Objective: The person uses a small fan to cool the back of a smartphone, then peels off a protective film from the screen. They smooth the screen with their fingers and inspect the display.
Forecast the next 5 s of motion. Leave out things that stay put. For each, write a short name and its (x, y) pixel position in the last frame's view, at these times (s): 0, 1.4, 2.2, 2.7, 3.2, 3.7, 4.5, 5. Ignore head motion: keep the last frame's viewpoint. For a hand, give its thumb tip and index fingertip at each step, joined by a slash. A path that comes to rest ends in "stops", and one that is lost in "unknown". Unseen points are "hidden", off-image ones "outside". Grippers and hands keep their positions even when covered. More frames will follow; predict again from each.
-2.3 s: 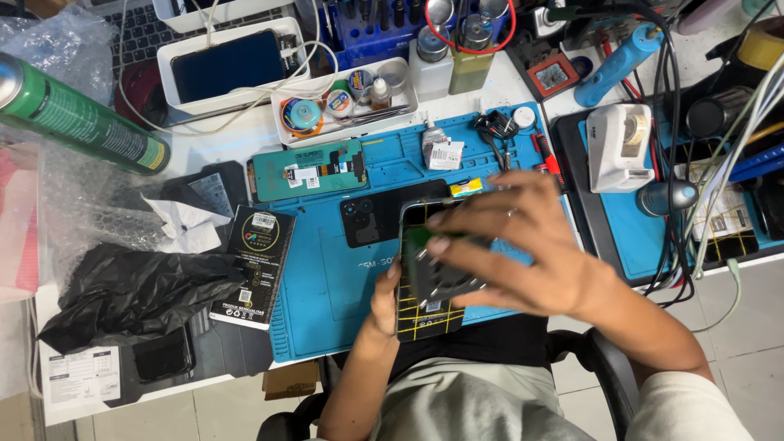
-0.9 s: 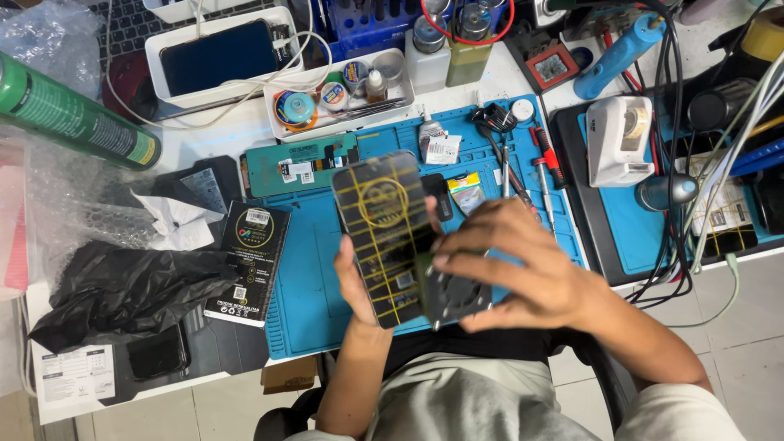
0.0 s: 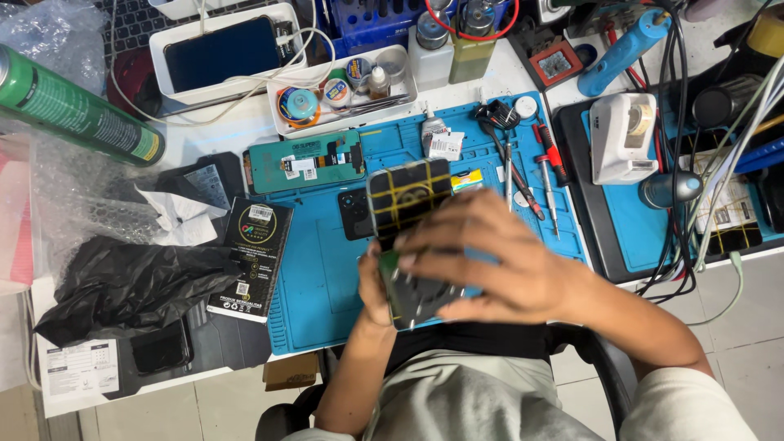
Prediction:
smartphone with printed screen film: (414, 243) (396, 251) (385, 242) (435, 256) (409, 257) (404, 241) (423, 253) (402, 249)
small square cooling fan: (420, 287) (451, 264) (431, 324) (431, 314) (462, 245) (400, 350) (407, 323) (455, 260)
left hand: (367, 240)/(431, 220) (351, 246)/(421, 219) (335, 243)/(413, 207) (390, 249)/(450, 237) (363, 244)/(432, 230) (357, 237)/(427, 212) (379, 241)/(448, 226) (356, 241)/(423, 217)
right hand: (440, 324)/(412, 259) (457, 310)/(438, 242) (445, 361)/(414, 301) (450, 350)/(425, 288) (458, 292)/(450, 225) (425, 389)/(383, 335) (424, 358)/(395, 297) (457, 304)/(446, 237)

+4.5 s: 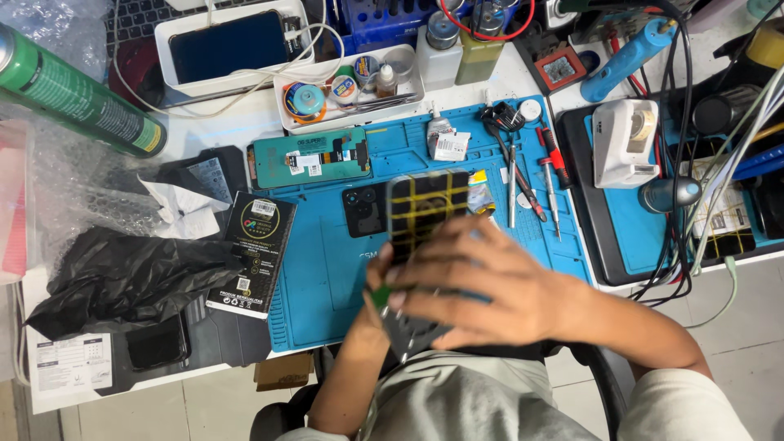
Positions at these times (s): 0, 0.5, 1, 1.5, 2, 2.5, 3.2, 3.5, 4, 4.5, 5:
smartphone with printed screen film: (425, 251) (405, 247) (423, 242) (424, 257) (401, 235) (440, 278) (429, 265) (438, 259) (441, 274) (385, 228) (441, 273)
small square cooling fan: (414, 320) (462, 258) (411, 326) (479, 237) (412, 365) (476, 248) (479, 238) (430, 322) (450, 240) (436, 322) (457, 225)
left hand: (382, 239)/(450, 225) (359, 238)/(426, 216) (383, 233)/(444, 216) (379, 249)/(445, 240) (356, 238)/(430, 205) (413, 276)/(465, 264) (389, 260)/(454, 259) (396, 252)/(458, 238) (403, 266)/(469, 262) (340, 217)/(417, 191) (401, 258)/(466, 261)
right hand: (430, 355)/(402, 293) (462, 301)/(453, 235) (427, 360)/(396, 298) (462, 279)/(473, 209) (433, 401)/(396, 344) (467, 290)/(480, 209) (467, 285)/(482, 202) (436, 366)/(412, 296) (445, 289)/(443, 208) (441, 362)/(420, 294) (449, 275)/(456, 189)

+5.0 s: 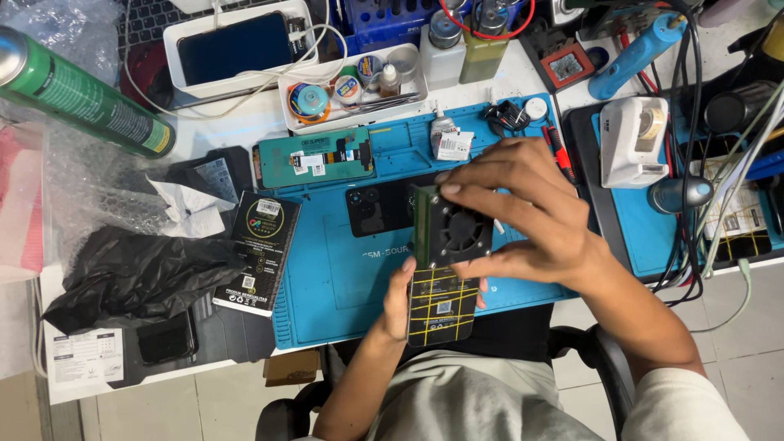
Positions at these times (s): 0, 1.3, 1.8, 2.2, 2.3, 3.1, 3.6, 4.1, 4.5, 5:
smartphone with printed screen film: (443, 272) (389, 240) (437, 265) (393, 243) (399, 248) (423, 252) (402, 252) (413, 249) (435, 266) (387, 239)
small square cooling fan: (456, 225) (434, 335) (452, 271) (449, 312) (468, 265) (412, 325) (472, 248) (424, 303) (461, 228) (440, 329)
left hand: (404, 257)/(469, 261) (340, 225)/(425, 209) (397, 253)/(456, 252) (346, 235)/(421, 212) (354, 237)/(422, 220) (373, 252)/(440, 231) (358, 238)/(426, 221) (369, 245)/(432, 224) (396, 260)/(456, 257) (337, 234)/(423, 207)
right hand: (447, 276)/(455, 189) (443, 376)/(420, 314) (452, 318)/(449, 244) (454, 352)/(435, 289) (464, 314)/(458, 246) (426, 356)/(397, 298) (460, 292)/(468, 217) (434, 338)/(417, 272) (450, 276)/(459, 191) (452, 368)/(430, 303)

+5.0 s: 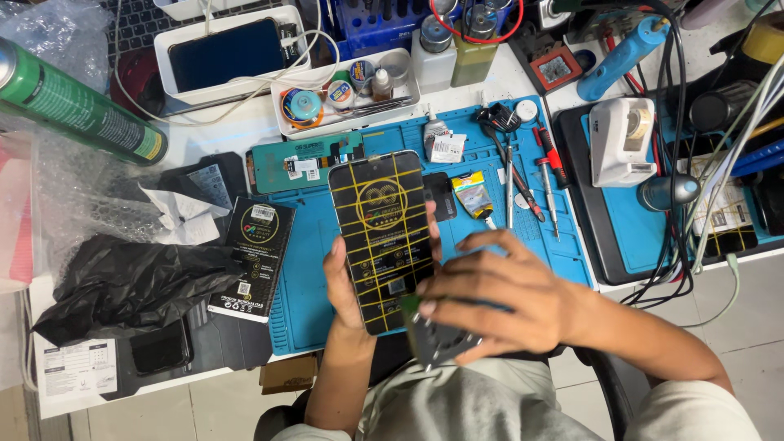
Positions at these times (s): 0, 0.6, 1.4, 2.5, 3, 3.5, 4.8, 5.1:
smartphone with printed screen film: (385, 241) (417, 251) (424, 258) (393, 253) (418, 250) (440, 276) (394, 253) (434, 293)
small square cooling fan: (439, 330) (417, 336) (420, 311) (443, 312) (417, 349) (471, 243) (448, 299) (459, 272)
left hand: (334, 237)/(419, 209) (372, 249)/(437, 227) (379, 247)/(435, 238) (347, 247)/(414, 223) (372, 242)/(432, 224) (408, 268)/(462, 257) (345, 241)/(413, 225) (420, 295)/(453, 270)
right hand: (452, 368)/(428, 304) (433, 371)/(406, 304) (431, 347)/(411, 275) (446, 350)/(428, 282) (432, 387)/(402, 318) (464, 290)/(470, 205) (451, 338)/(435, 268) (460, 320)/(457, 240)

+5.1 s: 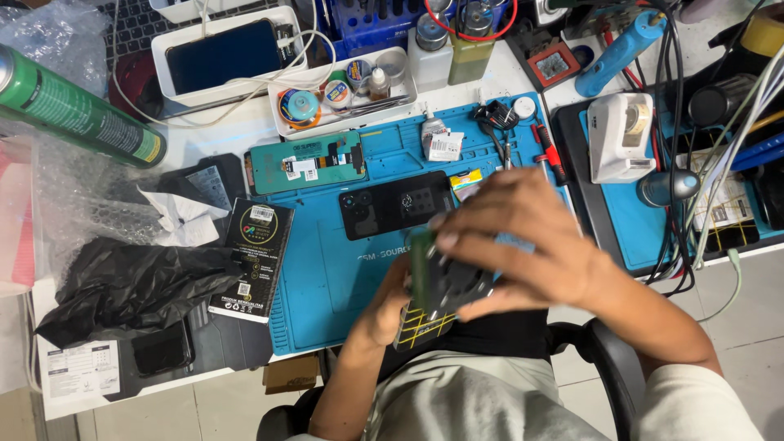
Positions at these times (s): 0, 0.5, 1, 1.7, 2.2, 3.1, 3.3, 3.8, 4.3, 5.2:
smartphone with printed screen film: (431, 292) (402, 255) (400, 242) (404, 245) (423, 269) (437, 269) (422, 257) (412, 241) (431, 262) (443, 276)
small square cooling fan: (453, 271) (455, 275) (416, 353) (411, 364) (466, 227) (438, 245) (473, 228) (428, 342) (484, 210) (547, 214)
left hand: (417, 294)/(450, 269) (357, 250)/(423, 229) (354, 234)/(430, 209) (362, 239)/(429, 218) (380, 259)/(453, 256) (396, 261)/(462, 263) (380, 245)/(450, 246) (370, 239)/(433, 214) (391, 247)/(467, 252) (397, 267)/(473, 242)
right hand: (455, 318)/(451, 239) (453, 318)/(445, 249) (434, 387)/(400, 329) (428, 395)/(394, 339) (452, 273)/(469, 191) (434, 291)/(433, 211) (454, 270)/(473, 190) (442, 381)/(416, 311) (466, 253)/(489, 162) (533, 244)/(544, 188)

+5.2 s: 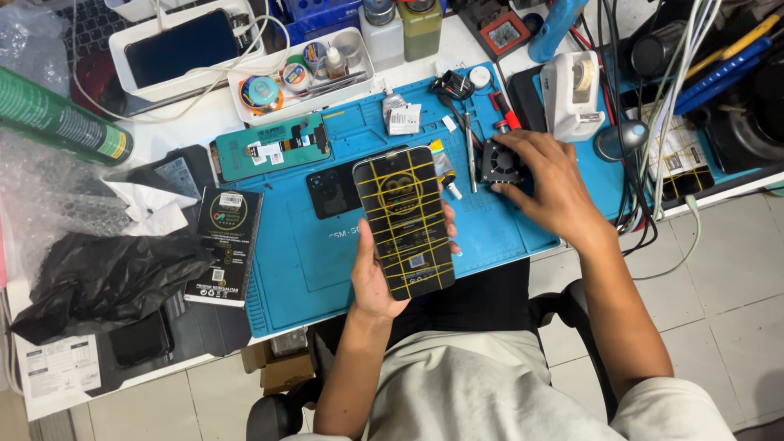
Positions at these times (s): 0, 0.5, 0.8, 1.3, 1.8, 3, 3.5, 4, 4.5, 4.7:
smartphone with printed screen film: (404, 223) (401, 219) (386, 205) (355, 194) (287, 204) (321, 201) (355, 213) (335, 208) (287, 223) (271, 225)
yellow rubber band: hidden hidden (410, 257) (400, 244) (379, 241) (380, 202) stops
yellow rubber band: hidden hidden hidden hidden hidden hidden (360, 236) (383, 246) (366, 260) (366, 261)
left hand: (358, 218)/(430, 189) (355, 213)/(422, 194) (344, 200)/(409, 180) (313, 197)/(357, 160) (251, 226)/(275, 176) (275, 213)/(330, 172) (316, 218)/(362, 195) (289, 216)/(329, 168) (237, 250)/(261, 190) (224, 258)/(250, 186)
right hand: (494, 193)/(496, 136) (450, 264)/(451, 248) (435, 256)/(432, 243) (432, 237)/(426, 229) (401, 228)/(397, 225) (384, 231)/(378, 215) (390, 232)/(378, 223) (424, 234)/(415, 228) (392, 269)/(384, 264) (395, 268)/(385, 266)

